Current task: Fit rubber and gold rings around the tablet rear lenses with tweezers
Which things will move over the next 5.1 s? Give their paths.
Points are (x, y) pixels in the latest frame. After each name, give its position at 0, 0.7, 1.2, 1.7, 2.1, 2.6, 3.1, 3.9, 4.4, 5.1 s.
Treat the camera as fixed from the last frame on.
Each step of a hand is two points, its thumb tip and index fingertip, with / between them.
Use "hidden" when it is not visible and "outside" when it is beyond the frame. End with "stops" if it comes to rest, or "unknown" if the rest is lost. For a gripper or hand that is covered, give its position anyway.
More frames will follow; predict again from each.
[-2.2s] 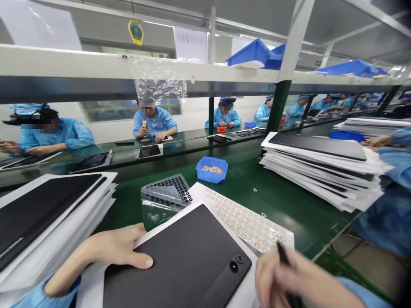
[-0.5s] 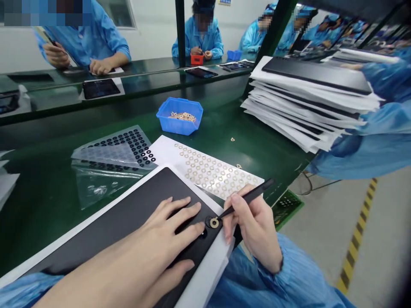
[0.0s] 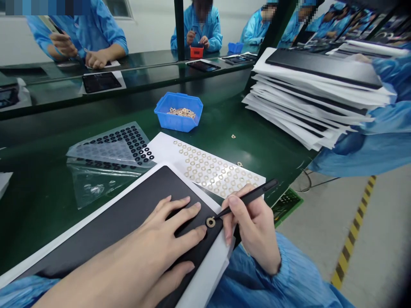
black tweezers: (247, 198) (251, 204) (261, 209) (260, 213) (281, 187) (185, 87) (120, 105) (105, 162) (103, 163) (108, 162)
small gold ring: (211, 222) (210, 222) (209, 223) (209, 224) (220, 214) hidden hidden hidden hidden hidden
left hand: (185, 257)/(210, 234) (186, 254)/(209, 224) (204, 257)/(214, 226) (204, 257)/(210, 224) (202, 259)/(205, 225) (197, 268)/(198, 232) (67, 175)/(70, 179) (101, 178)/(102, 169) (102, 178)/(103, 168) (97, 179)/(101, 169)
right hand: (229, 193)/(231, 205) (227, 204)/(231, 212) (233, 208)/(235, 210) (230, 211)/(233, 215) (246, 184)/(247, 190) (177, 88)/(179, 91) (119, 114)/(126, 120) (112, 168)/(103, 170) stops

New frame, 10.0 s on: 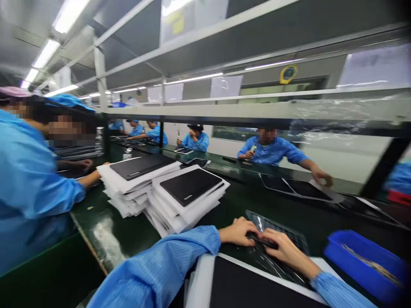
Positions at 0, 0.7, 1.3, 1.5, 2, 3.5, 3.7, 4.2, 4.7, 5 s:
black tweezers: (262, 240) (263, 236) (264, 236) (265, 236) (264, 236) outside outside outside hidden hidden
left hand: (257, 246)/(260, 240) (260, 245)/(260, 240) (259, 244)/(260, 236) (259, 244)/(260, 237) (259, 243)/(260, 237) (258, 238)/(258, 235) (258, 238)/(258, 235) (257, 235)/(257, 232) unknown
right hand: (268, 247)/(258, 245) (267, 247)/(262, 246) (268, 245)/(264, 245) (267, 245)/(265, 243) (267, 245)/(265, 245) outside outside outside unknown

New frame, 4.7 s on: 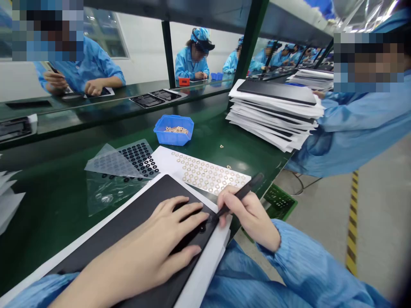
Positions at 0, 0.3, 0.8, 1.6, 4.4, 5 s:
black tweezers: (239, 196) (229, 198) (230, 191) (153, 146) (193, 152) (188, 144)
left hand: (202, 248)/(220, 217) (195, 247)/(214, 222) (192, 244)/(212, 224) (191, 258)/(195, 234) outside (183, 175)/(181, 175)
right hand: (223, 192)/(220, 210) (226, 204)/(220, 204) (223, 201)/(220, 202) (136, 165)/(147, 164) (181, 142)/(187, 156) (178, 146)/(183, 148)

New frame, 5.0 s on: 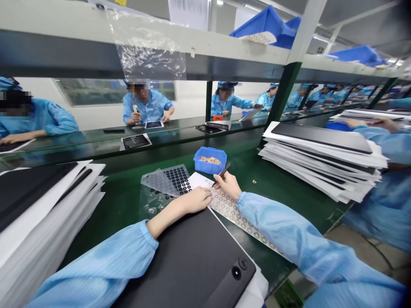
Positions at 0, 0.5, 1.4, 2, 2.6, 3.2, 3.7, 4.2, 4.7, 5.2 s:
black tweezers: (222, 175) (267, 236) (277, 244) (281, 246) (286, 251) (285, 252) (275, 239) (254, 193) (217, 147) (180, 180)
small gold ring: hidden (243, 266) (245, 262) (245, 261) hidden hidden (245, 260) (234, 215) hidden hidden
left hand: (215, 203)/(212, 203) (222, 223)/(226, 221) (231, 298)/(251, 275) (230, 295)/(242, 265) (241, 291)/(250, 270) (245, 293)/(251, 268) (236, 294)/(239, 267) (229, 298)/(233, 268) (231, 299)/(230, 273) (187, 226)/(181, 238)
right hand: (212, 175)/(217, 177) (257, 229)/(257, 240) (262, 236)/(263, 248) (258, 243)/(260, 251) (265, 246)/(264, 250) (264, 246)/(263, 252) (259, 234)/(262, 242) (239, 194)/(246, 200) (213, 148)/(215, 147) (176, 184)/(181, 188)

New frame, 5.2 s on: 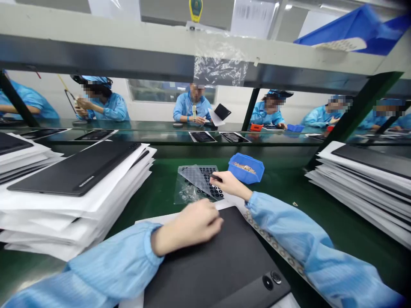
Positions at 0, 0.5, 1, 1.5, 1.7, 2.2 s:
black tweezers: (216, 178) (201, 187) (201, 186) (198, 188) (199, 188) (195, 185)
left hand: (220, 219)/(213, 228) (196, 197)/(196, 191) (196, 198)/(198, 190) (196, 197)/(198, 189) (197, 194)/(197, 185) (197, 191)/(196, 185)
right hand: (211, 180)/(216, 185) (203, 187)/(200, 189) (200, 190)/(197, 191) stops

